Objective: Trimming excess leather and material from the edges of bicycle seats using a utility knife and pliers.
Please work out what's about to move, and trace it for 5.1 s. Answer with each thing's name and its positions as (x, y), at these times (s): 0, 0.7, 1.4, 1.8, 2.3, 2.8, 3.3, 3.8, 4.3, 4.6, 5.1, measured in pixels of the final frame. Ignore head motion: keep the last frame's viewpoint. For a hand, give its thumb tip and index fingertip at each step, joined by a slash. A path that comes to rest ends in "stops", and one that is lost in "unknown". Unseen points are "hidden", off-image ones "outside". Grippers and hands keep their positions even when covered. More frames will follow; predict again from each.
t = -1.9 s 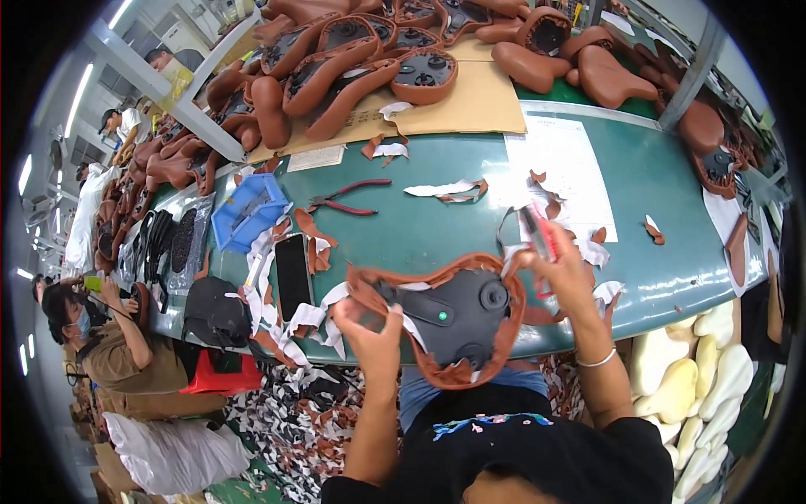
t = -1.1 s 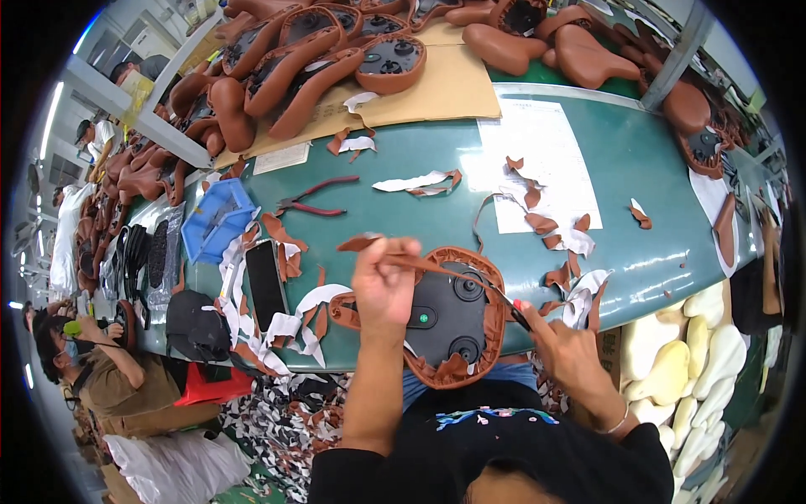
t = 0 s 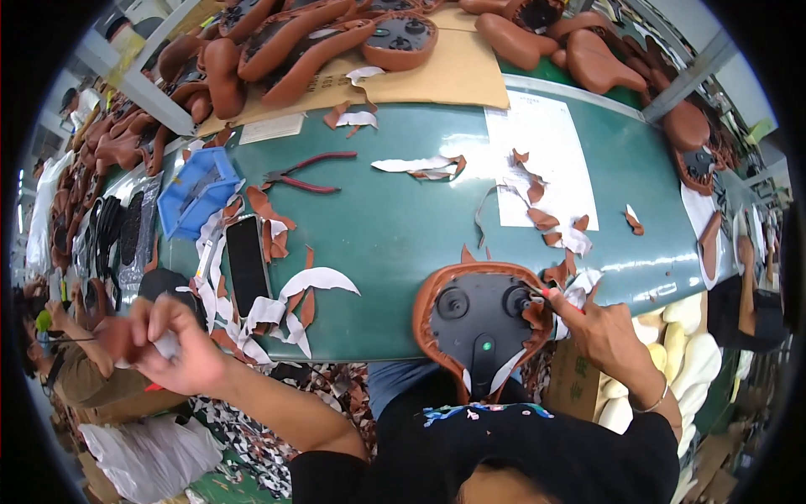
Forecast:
red utility knife: (542, 291) (547, 316) (638, 209) (574, 110) (574, 84) (523, 302) (538, 271) (539, 270) (523, 277) (527, 294) (540, 331)
brown bicycle seat: (482, 325) (488, 299) (451, 305) (231, 9) (239, 112) stops
brown bicycle seat: (514, 40) (514, 40) (514, 40) (514, 40) (533, 51) (450, 242) (450, 269) (457, 313) (471, 337) (480, 326) (470, 331)
long brown leather strip: (126, 338) (355, 228) stops
long brown leather strip: hidden hidden hidden hidden hidden hidden hidden hidden hidden (489, 327) (539, 319)
left hand: (130, 359)/(118, 327) (479, 337)/(441, 301) (421, 310)/(405, 282) (431, 125)/(433, 130) (469, 179)/(466, 178) (399, 220)/(403, 224) (428, 236)/(417, 230) (426, 289)/(416, 280) (490, 307)/(488, 287) (483, 328)/(477, 327) (527, 286)/(529, 295)
right hand: (574, 319)/(555, 290) (547, 352)/(557, 319) (624, 215)/(641, 203) (558, 125)/(557, 124) (571, 69)/(569, 65) (525, 317)/(517, 289) (552, 292)/(522, 267) (522, 294)/(540, 248) (511, 306)/(521, 256) (536, 309)/(509, 292) (549, 357)/(549, 324)

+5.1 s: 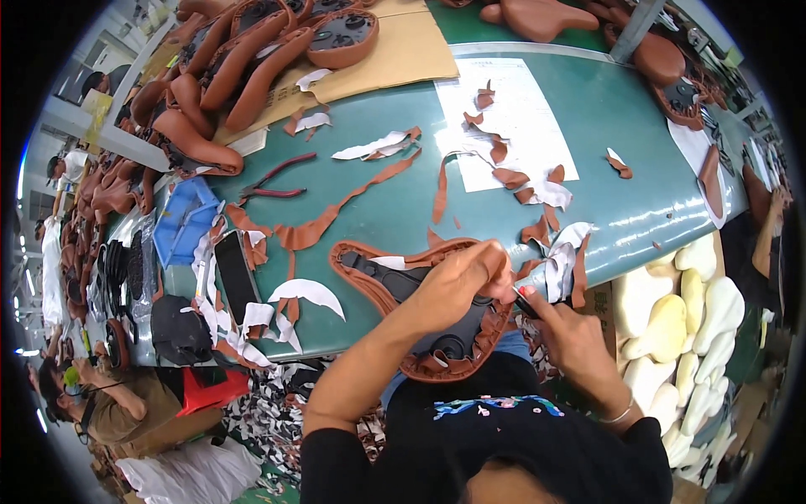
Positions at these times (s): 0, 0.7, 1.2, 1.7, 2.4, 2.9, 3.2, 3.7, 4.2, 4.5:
red utility knife: (524, 299) (499, 259) (518, 251) (552, 272) (549, 206) (509, 28) outside outside (510, 249) (522, 230)
brown bicycle seat: (435, 309) (422, 266) (477, 312) (477, 312) (421, 237) (183, 32) (183, 32) (183, 32) hidden hidden
brown bicycle seat: outside outside outside outside outside outside outside outside (446, 204) (415, 242)
long brown leather strip: (501, 285) (414, 215) (315, 296) (481, 228) (390, 220) (444, 211) (441, 206) (441, 192) hidden hidden
left hand: (488, 251)/(495, 260) (367, 177)/(388, 195) (138, 313)/(185, 351) (434, 132)/(441, 171) (363, 207)/(361, 212) (462, 205)/(456, 190) (457, 187)/(447, 183) (429, 156)/(419, 145) (407, 173)/(416, 172) (384, 202)/(390, 198)
right hand: (540, 326)/(531, 289) (525, 281)/(505, 247) (566, 261)/(529, 237) (582, 288)/(563, 257) (538, 227)/(544, 197) (491, 39)/(499, 39) outside (479, 3)/outside (518, 257)/(508, 229) (541, 251)/(525, 216)

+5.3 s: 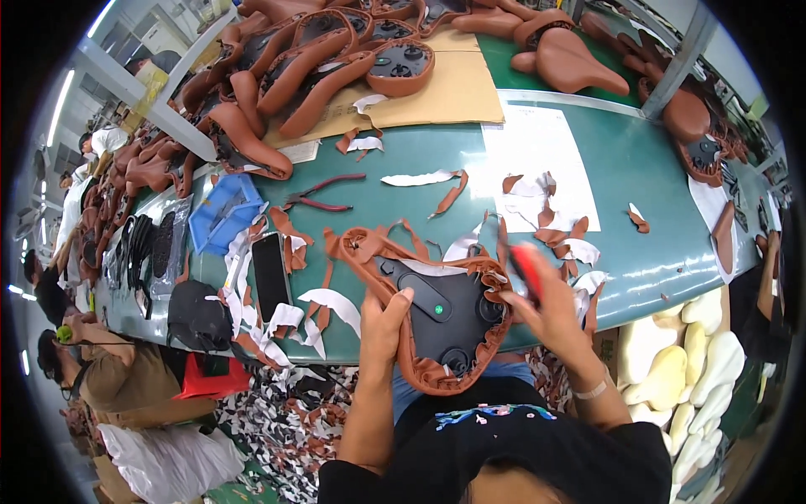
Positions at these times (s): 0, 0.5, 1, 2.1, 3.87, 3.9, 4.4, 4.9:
red utility knife: (525, 270) (502, 263) (509, 299) (551, 277) (532, 263) (535, 262) (541, 249) (490, 244)
brown bicycle seat: (438, 315) (435, 317) (435, 297) (435, 297) (458, 308) (454, 304) (492, 334) (465, 340)
long brown leather strip: hidden (464, 266) (396, 253) (282, 283) (450, 213) stops
left hand: (406, 292)/(402, 285) (464, 265)/(460, 253) (374, 243)/(385, 254) (250, 250)/(239, 243) (446, 332)/(414, 300) (446, 331)/(412, 300) (488, 301)/(482, 285) (480, 297)/(470, 283)
right hand: (521, 284)/(538, 242) (501, 292)/(503, 246) (526, 324)/(519, 288) (576, 302)/(565, 275) (524, 287)/(520, 257) (525, 290)/(519, 259) (532, 273)/(536, 252) (486, 258)/(491, 238)

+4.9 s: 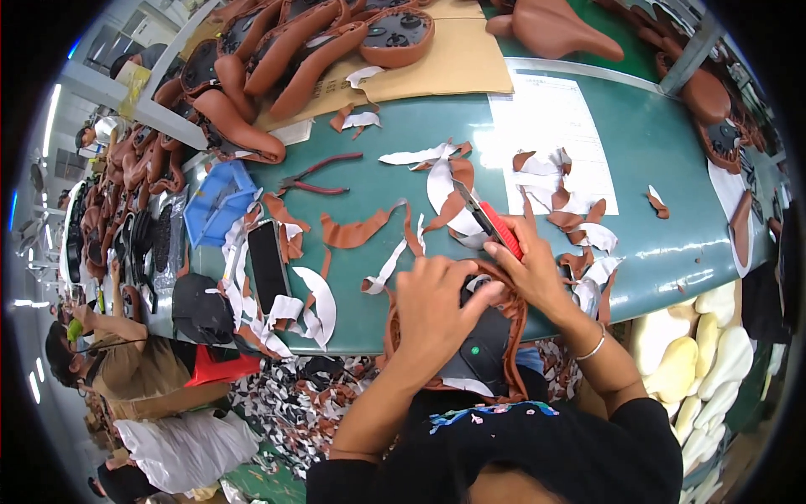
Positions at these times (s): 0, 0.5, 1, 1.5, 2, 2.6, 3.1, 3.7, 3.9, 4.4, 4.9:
red utility knife: (496, 228) (538, 286) (540, 316) (543, 314) (550, 331) (543, 308) (555, 291) (400, 317) (376, 319) (327, 269) (342, 241)
brown bicycle seat: (469, 335) (459, 335) (461, 331) (465, 343) (466, 339) (472, 338) outside stops
black blade slider: hidden hidden hidden hidden hidden hidden hidden hidden (434, 349) (408, 280) hidden
left hand: (485, 288)/(474, 273) (487, 294)/(476, 289) (452, 275)/(450, 279) (505, 302)/(488, 293) (467, 257)/(464, 289) (445, 309)/(433, 296) (364, 178)/(335, 169) (394, 326)/(413, 306) (358, 304)/(391, 300) (296, 244)/(319, 238) (248, 261)/(237, 257)
right hand: (491, 244)/(497, 221) (556, 305)/(545, 269) (568, 347)/(540, 301) (558, 338)/(548, 301) (566, 360)/(541, 322) (538, 324)/(541, 308) (555, 276)/(551, 299) (430, 327)/(412, 325) (418, 338)/(408, 341) (393, 261)/(402, 275) (231, 193)/(223, 180)

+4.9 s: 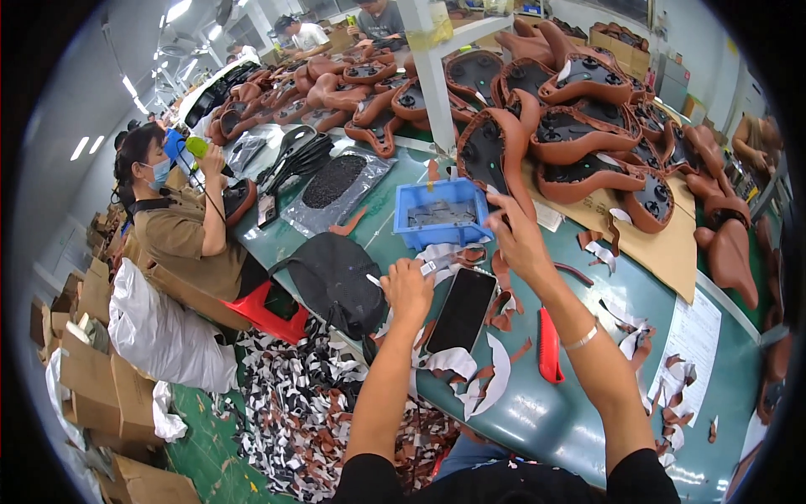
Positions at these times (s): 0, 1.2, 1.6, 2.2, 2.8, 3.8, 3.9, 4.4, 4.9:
red utility knife: (549, 344) (549, 344) (549, 344) (549, 344) (549, 344) (554, 335) (546, 330) (579, 368) (601, 400)
slim plastic blade case: (405, 273) (502, 360) (452, 294) hidden hidden hidden hidden hidden hidden
new steel knife blade: hidden (536, 363) (575, 315) (543, 376) (586, 418) (631, 397) (621, 402) (587, 426) (602, 406)
black blade slider: hidden (579, 367) (570, 386) (557, 409) (594, 457) (618, 444) (612, 449) (595, 463) (605, 444)
left hand: (428, 277)/(420, 265) (531, 368)/(507, 349) (468, 295)/(446, 294) (557, 391)/(563, 393) (600, 442)/(599, 435) (565, 331)/(538, 325) (554, 333)/(528, 328) (579, 345)/(583, 351) (590, 380)/(610, 383)
right hand: (493, 222)/(490, 202) (552, 368)/(564, 367) (606, 322)/(605, 339) (562, 420)/(574, 401) (587, 457)/(581, 446) (630, 427)/(617, 432) (624, 431)/(609, 437) (602, 452)/(587, 457) (615, 439)/(616, 412)

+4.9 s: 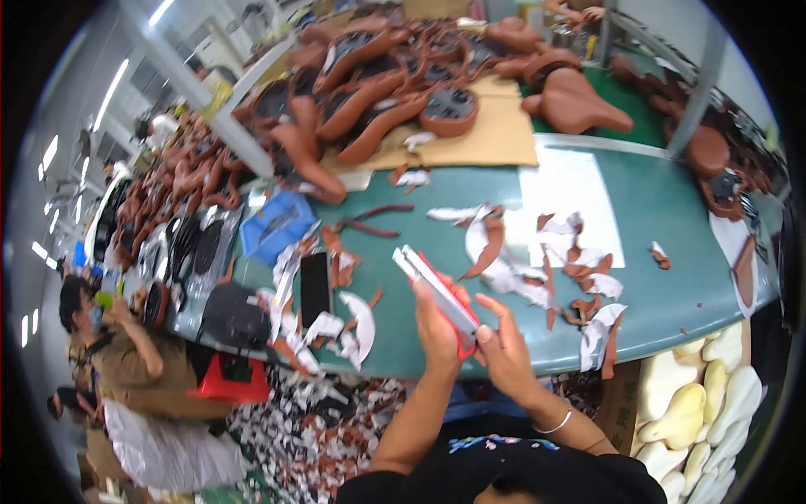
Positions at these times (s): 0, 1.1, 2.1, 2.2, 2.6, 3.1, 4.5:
red utility knife: (436, 297) (578, 130) (732, 230) (732, 224) (709, 239) (720, 230) (736, 185)
brown bicycle seat: (578, 102) (589, 99) (572, 131) stops
brown bicycle seat: (723, 190) (723, 190) (726, 199) (720, 196) (636, 245) (642, 223) (647, 224)
brown bicycle seat: (707, 150) (707, 150) (707, 150) (707, 150) (707, 150) (709, 183) (606, 180)
brown bicycle seat: hidden hidden hidden hidden (731, 180) (731, 180) (713, 162)
left hand: (408, 285)/(445, 279) (500, 236)/(505, 248) (621, 277)/(617, 245) (617, 275)/(611, 244) (622, 248)/(603, 210) (621, 253)/(610, 230) (623, 263)/(612, 239)
right hand: (482, 325)/(479, 300) (571, 116)/(585, 120) (721, 211)/(726, 225) (719, 211)/(725, 222) (699, 240)/(702, 235) (717, 206)/(716, 210) (730, 185)/(737, 187)

